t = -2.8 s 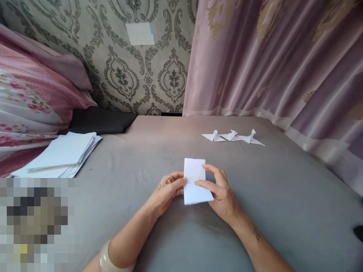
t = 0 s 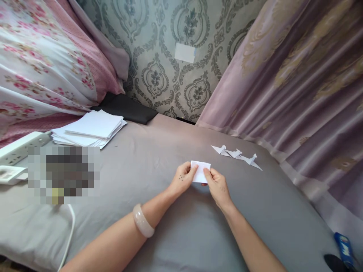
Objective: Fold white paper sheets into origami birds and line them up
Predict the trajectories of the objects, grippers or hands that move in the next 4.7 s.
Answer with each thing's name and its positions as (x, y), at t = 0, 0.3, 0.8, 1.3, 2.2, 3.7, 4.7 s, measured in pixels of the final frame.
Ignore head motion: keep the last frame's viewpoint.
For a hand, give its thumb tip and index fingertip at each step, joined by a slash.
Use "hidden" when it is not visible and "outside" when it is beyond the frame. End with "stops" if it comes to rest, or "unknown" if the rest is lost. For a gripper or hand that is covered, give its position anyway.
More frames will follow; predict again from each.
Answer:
folded white paper sheet: (200, 172) (189, 157) (187, 154) (192, 159) (198, 162) (192, 162) (196, 166)
left hand: (201, 165)/(199, 171) (185, 153)/(185, 161) (184, 151)/(184, 158) (189, 154)/(189, 158) (191, 155)/(200, 161) (190, 167)/(192, 160) (197, 168)/(200, 165)
right hand: (205, 168)/(203, 174) (186, 162)/(185, 166) (191, 156)/(193, 164) (201, 161)/(201, 167) (208, 168)/(204, 173) (204, 172)/(205, 162) (204, 167)/(203, 165)

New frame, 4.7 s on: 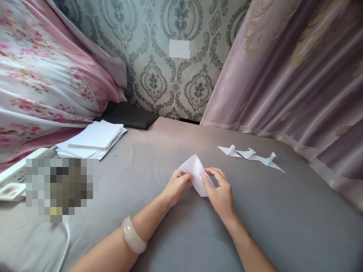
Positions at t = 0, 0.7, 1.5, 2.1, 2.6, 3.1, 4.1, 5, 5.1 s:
folded white paper sheet: (196, 174) (197, 169) (195, 175) (194, 173) (186, 175) (187, 173) (189, 171) stops
left hand: (197, 177)/(201, 173) (197, 175)/(200, 166) (188, 172)/(187, 171) (180, 174)/(181, 173) (174, 189)/(176, 186) (196, 196)/(195, 193) (201, 185)/(197, 191) stops
right hand: (206, 175)/(204, 172) (199, 177)/(199, 175) (207, 187)/(198, 185) (206, 192)/(194, 187) (208, 187)/(197, 182) (207, 192)/(202, 190) (211, 188)/(209, 191) (211, 190)/(210, 193) (212, 190)/(211, 194)

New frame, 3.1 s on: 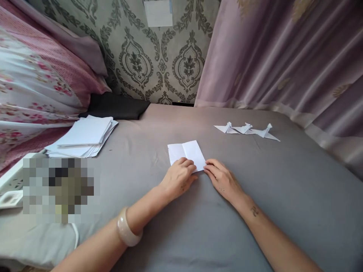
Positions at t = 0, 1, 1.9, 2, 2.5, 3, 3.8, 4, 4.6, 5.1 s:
left hand: (197, 176)/(196, 173) (201, 165)/(198, 171) (200, 165)/(197, 169) (200, 164)/(198, 169) (196, 164)/(198, 169) (198, 168)/(199, 172) (202, 164)/(199, 169) stops
right hand: (208, 170)/(203, 169) (211, 166)/(209, 169) (211, 168)/(210, 171) (212, 168)/(211, 171) (215, 170)/(207, 167) (218, 175)/(207, 171) (219, 172)/(209, 170) (220, 172)/(209, 169) (219, 175)/(208, 171) (219, 174)/(209, 172)

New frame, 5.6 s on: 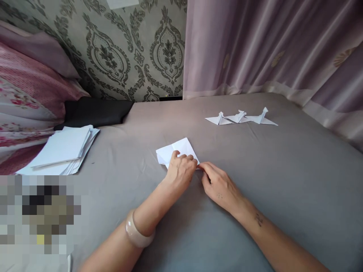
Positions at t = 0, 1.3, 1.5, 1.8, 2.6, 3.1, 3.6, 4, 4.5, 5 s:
folded white paper sheet: (178, 153) (178, 154) (178, 154) (179, 154) (181, 155) (192, 160) (189, 158) (186, 156) stops
left hand: (191, 166)/(191, 170) (181, 164)/(176, 170) (182, 164)/(177, 169) (177, 161)/(176, 164) (176, 165)/(176, 164) (177, 175)/(181, 174) (170, 183)/(173, 181) (173, 180)/(173, 178) (170, 176)/(171, 179) (149, 171)/(154, 168)
right hand: (207, 175)/(196, 171) (196, 177)/(190, 168) (195, 176)/(189, 166) (194, 179)/(189, 168) (193, 178)/(186, 168) (201, 180)/(195, 182) (186, 176)/(191, 181) (184, 170)/(189, 174) stops

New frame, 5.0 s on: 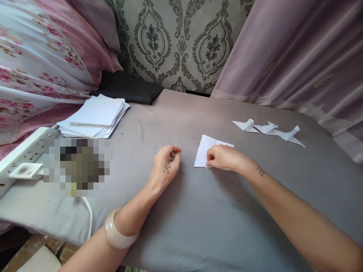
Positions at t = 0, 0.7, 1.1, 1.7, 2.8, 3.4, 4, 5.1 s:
left hand: (179, 156)/(183, 154) (199, 164)/(197, 167) (203, 170)/(204, 174) (206, 171)/(210, 170) (204, 172)/(215, 166) (198, 165)/(207, 167) (194, 169)/(212, 166) (198, 164)/(202, 160)
right hand: (209, 165)/(212, 166) (210, 166)/(211, 166) (214, 165)/(216, 168) (216, 165)/(217, 167) (217, 160)/(217, 166) (221, 160)/(214, 158) (221, 172)/(214, 165) (219, 175)/(213, 165)

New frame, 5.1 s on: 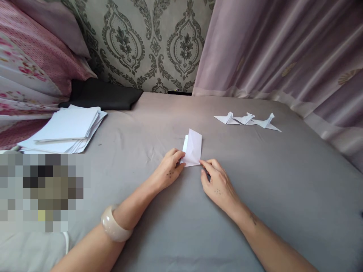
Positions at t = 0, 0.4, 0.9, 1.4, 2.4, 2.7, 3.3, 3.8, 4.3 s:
left hand: (182, 163)/(186, 159) (182, 165)/(187, 156) (184, 167)/(195, 164) (186, 168)/(197, 162) (182, 165)/(186, 171) (183, 163)/(184, 171) (191, 164)/(186, 168) (187, 163)/(180, 170) (186, 163)/(180, 170)
right hand: (204, 171)/(198, 162) (198, 167)/(200, 158) (205, 163)/(210, 152) (203, 163)/(203, 165) (200, 167)/(195, 161) (203, 165)/(198, 160) (203, 167)/(196, 161) (206, 169)/(197, 162) (207, 170)/(197, 161)

